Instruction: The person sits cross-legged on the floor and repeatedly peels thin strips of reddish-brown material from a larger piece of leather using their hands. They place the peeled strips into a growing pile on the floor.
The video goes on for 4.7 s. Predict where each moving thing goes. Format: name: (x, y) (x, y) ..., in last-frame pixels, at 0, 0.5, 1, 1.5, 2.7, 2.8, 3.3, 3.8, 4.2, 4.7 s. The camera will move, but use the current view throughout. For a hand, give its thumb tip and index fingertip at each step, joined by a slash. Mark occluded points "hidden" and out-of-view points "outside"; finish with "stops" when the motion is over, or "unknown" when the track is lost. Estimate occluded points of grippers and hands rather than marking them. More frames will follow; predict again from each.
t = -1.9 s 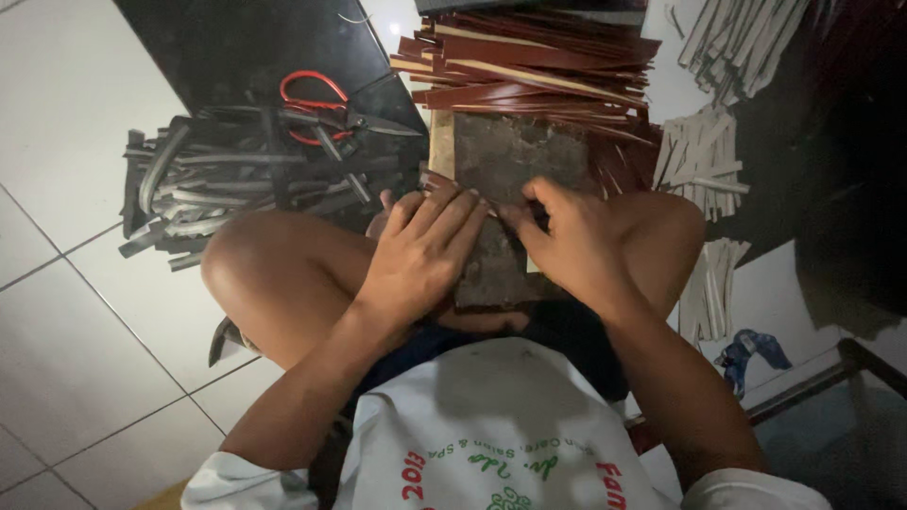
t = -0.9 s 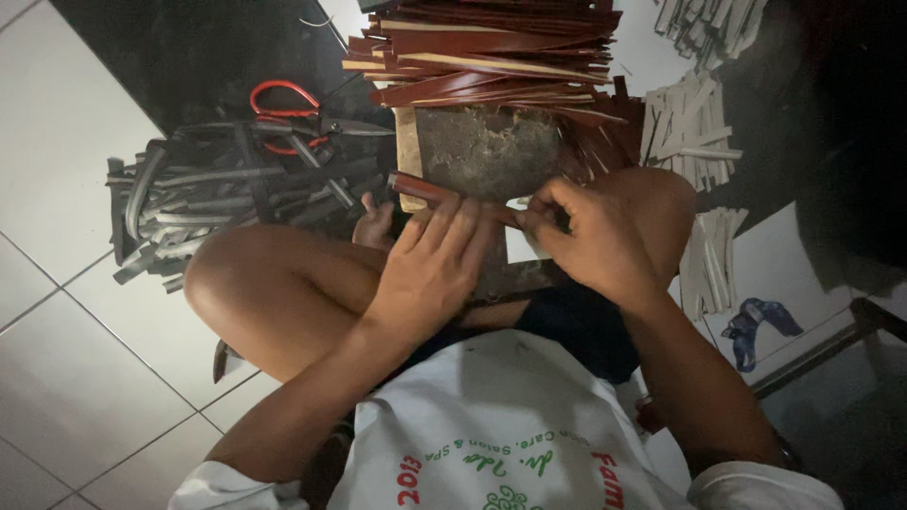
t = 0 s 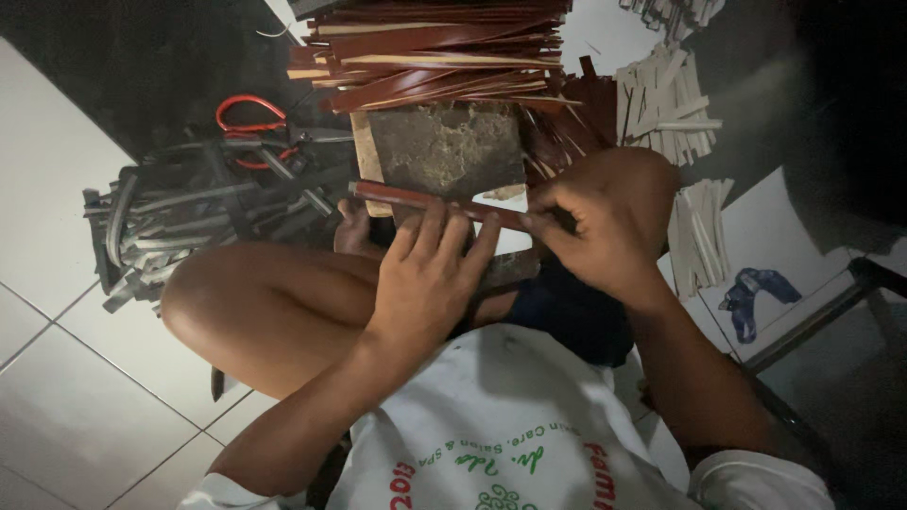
reddish-brown leather strip: (445, 205) (445, 206) (442, 205) (441, 231) (613, 32) outside outside outside outside hidden
dark gray padding strip: hidden hidden hidden hidden hidden hidden hidden outside (437, 173) (469, 195)
left hand: (470, 258)/(486, 212) (502, 275)/(504, 216) (489, 261)/(506, 215) (503, 266)/(510, 264) (442, 135)/(448, 94) (443, 150)/(455, 137) (361, 185)/(375, 173) (372, 190)/(380, 180) (369, 176)/(341, 147) (398, 183)/(377, 156)
right hand: (527, 220)/(530, 211) (550, 212)/(545, 201) (521, 222)/(532, 217) (529, 264)/(521, 269) (650, 159)/(645, 154) (680, 57)/(680, 47) outside outside (488, 206)/(491, 168) (433, 52)/(435, 36)

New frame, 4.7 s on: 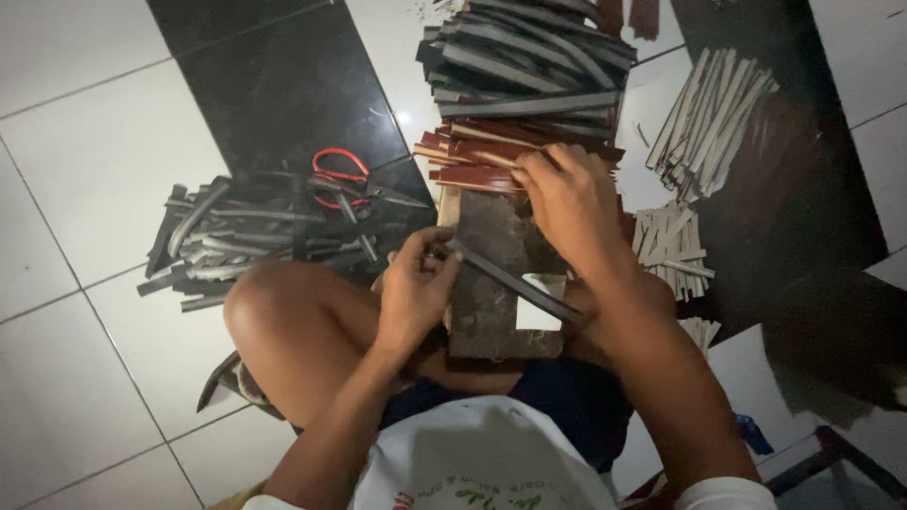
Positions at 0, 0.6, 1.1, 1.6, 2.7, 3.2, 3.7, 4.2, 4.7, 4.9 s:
dark gray padding strip: (513, 282) (498, 279) (491, 278) (491, 279) hidden hidden hidden hidden hidden hidden
reddish-brown leather strip: (513, 176) (524, 275) (500, 276) (498, 275) (501, 282) (498, 273) (504, 278) stops
left hand: (459, 257)/(448, 233) (469, 261)/(462, 240) (459, 257)/(462, 242) (467, 258)/(459, 238) (472, 300)/(485, 268) (471, 300)/(488, 263) (474, 297)/(494, 263) (483, 309)/(496, 271) (501, 321)/(524, 290) (513, 331)/(522, 296)
right hand: (519, 174)/(525, 164) (538, 278)/(533, 268) (515, 284)/(512, 280) (512, 282)/(510, 281) (523, 290)/(536, 285) (502, 272)/(519, 270) (537, 295)/(548, 289) (533, 294)/(543, 292) (557, 315)/(560, 310) (555, 319)/(557, 316)

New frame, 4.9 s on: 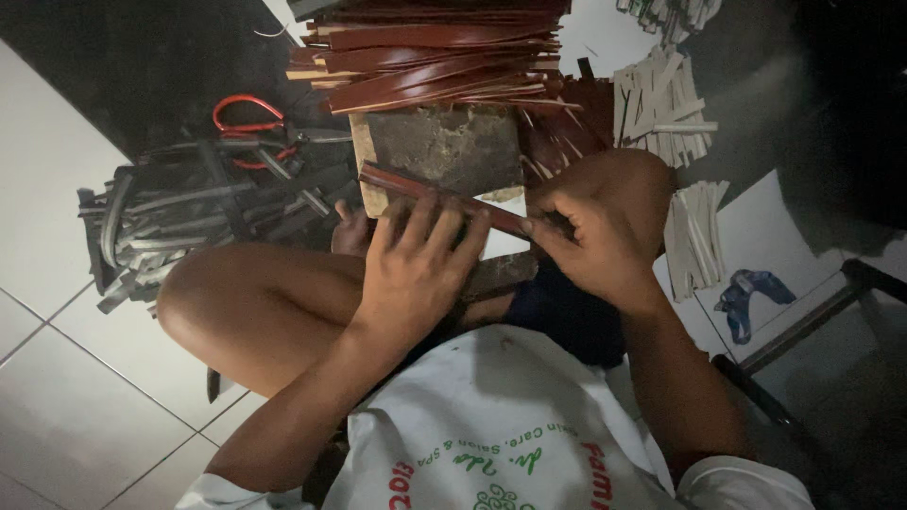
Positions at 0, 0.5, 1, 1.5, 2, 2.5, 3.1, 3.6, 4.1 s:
dark gray padding strip: hidden hidden hidden hidden hidden hidden (475, 227) (502, 261) (494, 256)
reddish-brown leather strip: (449, 201) (454, 204) (452, 199) (451, 197) (448, 202) (453, 209) (472, 231) (499, 267) (491, 263)
left hand: (476, 257)/(478, 214) (479, 260)/(499, 221) (473, 262)/(492, 220) (487, 287)/(494, 228) (482, 263)/(501, 223) (473, 264)/(497, 228) (501, 287)/(513, 277) (520, 285)/(534, 289) (539, 309)/(536, 286)
right hand: (529, 228)/(532, 222) (555, 214)/(551, 210) (522, 237)/(534, 219) (529, 235)/(531, 216) (536, 226)/(533, 223) (538, 229)/(527, 223) (562, 265)/(552, 263) (582, 310)/(571, 300) (585, 316)/(570, 301)

